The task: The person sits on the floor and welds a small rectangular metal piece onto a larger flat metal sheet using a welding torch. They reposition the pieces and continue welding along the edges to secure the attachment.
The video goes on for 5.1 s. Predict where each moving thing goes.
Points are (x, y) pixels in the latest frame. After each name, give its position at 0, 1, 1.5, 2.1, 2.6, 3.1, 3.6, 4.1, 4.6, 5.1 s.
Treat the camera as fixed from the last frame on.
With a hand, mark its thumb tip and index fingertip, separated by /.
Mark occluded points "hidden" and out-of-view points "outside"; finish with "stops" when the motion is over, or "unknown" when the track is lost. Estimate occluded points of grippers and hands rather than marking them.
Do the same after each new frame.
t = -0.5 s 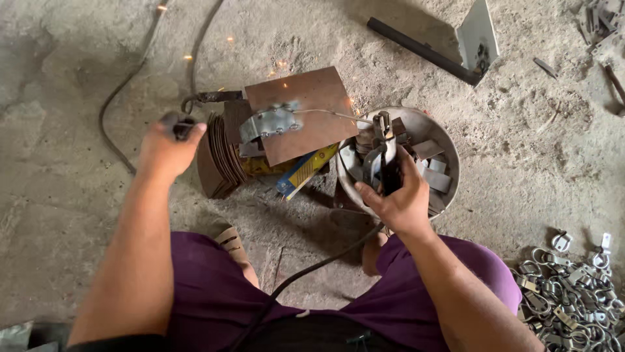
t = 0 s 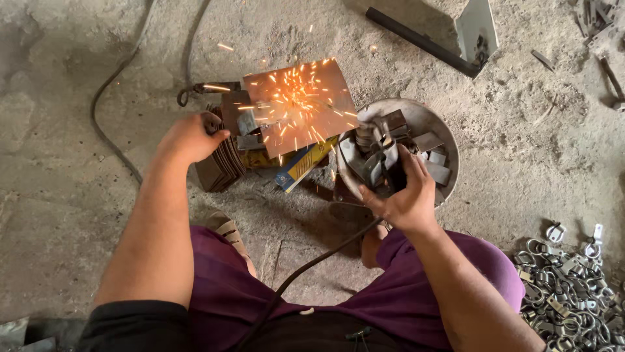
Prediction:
black welding electrode holder with rod: (392, 159) (410, 152) (374, 179) (394, 154) (394, 158) (393, 156) (394, 156) (398, 154) stops
right hand: (364, 188)/(395, 145) (396, 153)/(398, 152) (356, 204)/(364, 165) (366, 181)/(395, 146) (366, 181)/(395, 143) (367, 181)/(387, 145) (364, 180)/(389, 146) (367, 178)/(394, 146) (368, 177)/(390, 147) (369, 176)/(388, 147)

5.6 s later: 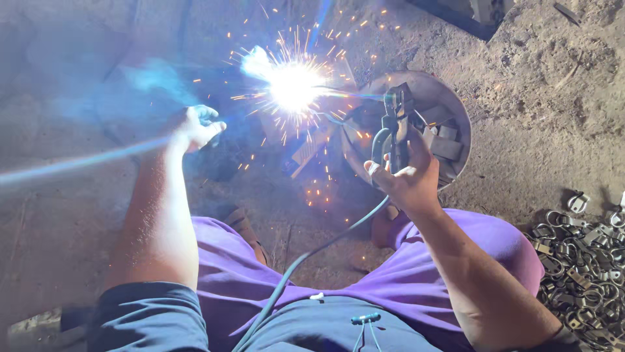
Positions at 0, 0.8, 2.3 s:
black welding electrode holder with rod: (397, 132) (441, 128) (473, 102)
rusty metal sheet with gray bracket: (300, 88) (299, 92) (286, 96)
small dark hand tool: (206, 117) (217, 109) (246, 67)
left hand: (226, 124)/(215, 114) (226, 121)/(221, 131) (258, 53)/(273, 59)
right hand: (371, 163)/(391, 131) (419, 140)/(436, 121) (501, 83)/(478, 83)

